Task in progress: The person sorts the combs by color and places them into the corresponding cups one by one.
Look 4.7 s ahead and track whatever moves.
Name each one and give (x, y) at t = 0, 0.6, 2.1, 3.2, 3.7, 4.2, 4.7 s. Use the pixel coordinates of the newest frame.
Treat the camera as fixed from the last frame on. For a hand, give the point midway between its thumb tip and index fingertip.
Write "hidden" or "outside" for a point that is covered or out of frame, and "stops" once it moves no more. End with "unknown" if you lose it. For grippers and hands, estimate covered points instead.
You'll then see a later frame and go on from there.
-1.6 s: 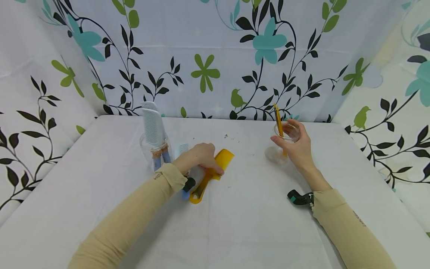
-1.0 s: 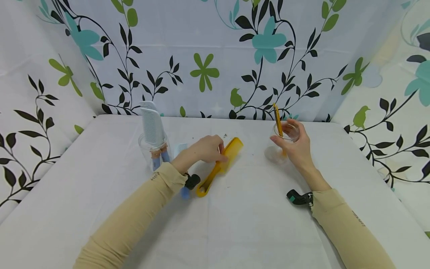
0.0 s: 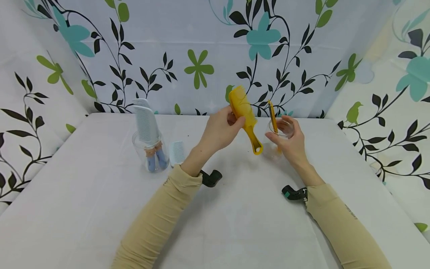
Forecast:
yellow comb: (247, 121) (243, 100) (263, 110) (269, 116) (275, 126) stops
left hand: (239, 118) (234, 103) (256, 110) (264, 119) (265, 121) (265, 123) (251, 126)

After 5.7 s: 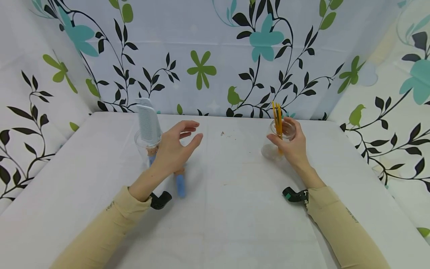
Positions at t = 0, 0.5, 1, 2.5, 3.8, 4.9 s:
light blue comb with bear handle: (179, 174) (179, 174) (179, 174) (179, 174) (179, 174) (175, 165)
left hand: (197, 131) (158, 138) (137, 134) unknown
right hand: (273, 126) (273, 126) (273, 126) (254, 125) (188, 153) (180, 154)

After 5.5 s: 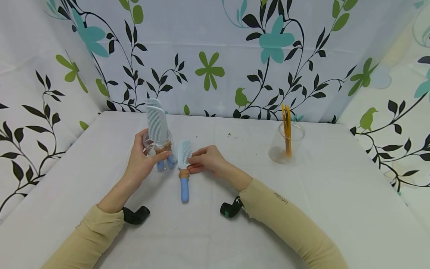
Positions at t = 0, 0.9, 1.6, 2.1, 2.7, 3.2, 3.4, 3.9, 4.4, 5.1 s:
light blue comb with bear handle: (185, 167) (189, 147) (182, 126) (178, 117) (171, 115) (166, 117) (163, 119) (153, 125) (150, 124) (147, 122)
right hand: (186, 159) (194, 139) (190, 122) (186, 115) (178, 116) (172, 120) (169, 123) (158, 130) (154, 128) (149, 123)

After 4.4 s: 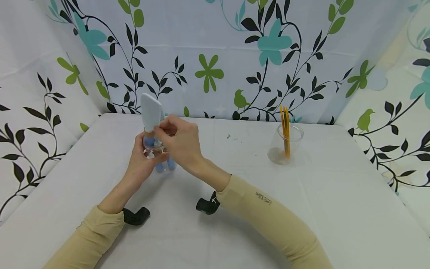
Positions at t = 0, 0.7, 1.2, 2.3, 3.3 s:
light blue comb with bear handle: (150, 125) (147, 123) (149, 121) (148, 137) (148, 137)
right hand: (154, 128) (150, 124) (151, 126) (165, 145) (229, 150)

